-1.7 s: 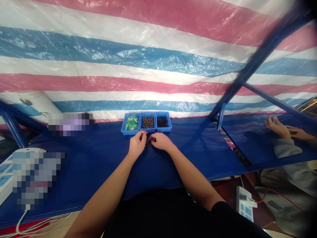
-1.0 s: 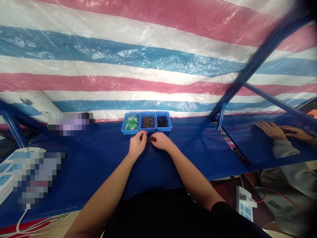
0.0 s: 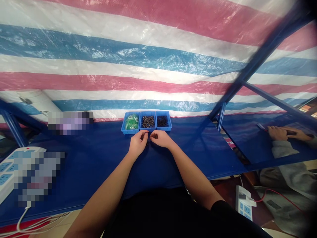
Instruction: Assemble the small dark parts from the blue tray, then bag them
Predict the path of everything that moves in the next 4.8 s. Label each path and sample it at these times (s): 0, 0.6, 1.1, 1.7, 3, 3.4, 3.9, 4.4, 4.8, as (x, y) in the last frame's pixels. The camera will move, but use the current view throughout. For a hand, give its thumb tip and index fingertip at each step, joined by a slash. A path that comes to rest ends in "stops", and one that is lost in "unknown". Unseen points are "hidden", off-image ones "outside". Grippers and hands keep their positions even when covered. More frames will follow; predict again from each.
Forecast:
right hand: (151, 139)/(150, 139) (158, 150)/(157, 145) (154, 137)/(153, 137) (151, 136)/(149, 133) (151, 134)/(150, 132) stops

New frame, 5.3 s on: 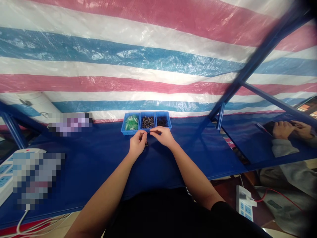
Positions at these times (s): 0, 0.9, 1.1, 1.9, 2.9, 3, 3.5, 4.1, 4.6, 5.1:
small dark part: (149, 132) (149, 132) (149, 132) (148, 132) (148, 132) (148, 132) (148, 132) (159, 122) hidden hidden
right hand: (151, 133)/(150, 131) (151, 133)/(150, 131) (151, 134)/(149, 131) (151, 133)/(149, 130) (151, 134)/(150, 131) (151, 134)/(150, 131) (151, 133)/(150, 131) (161, 125)/(160, 123) (153, 135)/(152, 134) (150, 144)/(151, 143)

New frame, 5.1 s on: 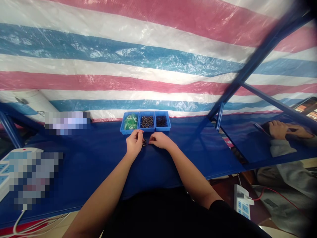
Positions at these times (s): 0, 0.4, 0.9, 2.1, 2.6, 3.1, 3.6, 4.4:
small dark part: (149, 143) (149, 135) (149, 133) (147, 133) (147, 133) (148, 133) (147, 132) (148, 131)
left hand: (142, 132)/(144, 132) (148, 135)/(148, 132) stops
right hand: (149, 143)/(150, 142) (152, 136)/(152, 137) (151, 133)/(150, 133) (150, 134)/(148, 132) stops

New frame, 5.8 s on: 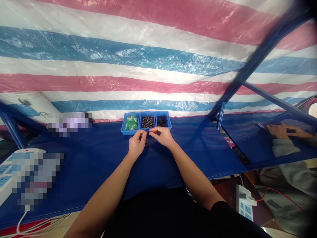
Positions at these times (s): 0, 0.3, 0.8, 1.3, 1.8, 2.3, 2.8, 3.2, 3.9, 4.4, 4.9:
small dark part: (148, 133) (148, 131) (148, 133) (148, 133) (160, 123) hidden hidden hidden hidden hidden hidden
small dark part: hidden hidden hidden hidden hidden (145, 144) (147, 142) (147, 132) stops
left hand: (146, 134)/(146, 134) (147, 135)/(146, 132) (146, 134)/(146, 134) (145, 134)/(146, 134) (144, 133)/(145, 132) (133, 131)/(135, 132) (138, 132)/(140, 133) (148, 135)/(148, 133) (148, 135)/(147, 132) (146, 134)/(147, 134) (146, 134)/(147, 134)
right hand: (150, 134)/(149, 131) (150, 133)/(150, 131) (150, 133)/(149, 131) (150, 134)/(149, 132) (161, 123)/(161, 121) (146, 146)/(147, 143) (148, 143)/(147, 143) (149, 133)/(147, 132) stops

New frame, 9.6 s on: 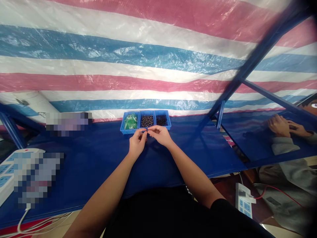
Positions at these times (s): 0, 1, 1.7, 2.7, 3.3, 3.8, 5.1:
small dark part: hidden hidden hidden hidden hidden (147, 151) (147, 134)
right hand: (148, 133)/(148, 130) (150, 129)/(150, 122) (149, 141)/(147, 141) (148, 148)/(145, 145) (143, 159)/(144, 155) (150, 152)/(148, 152) (148, 136)/(145, 135)

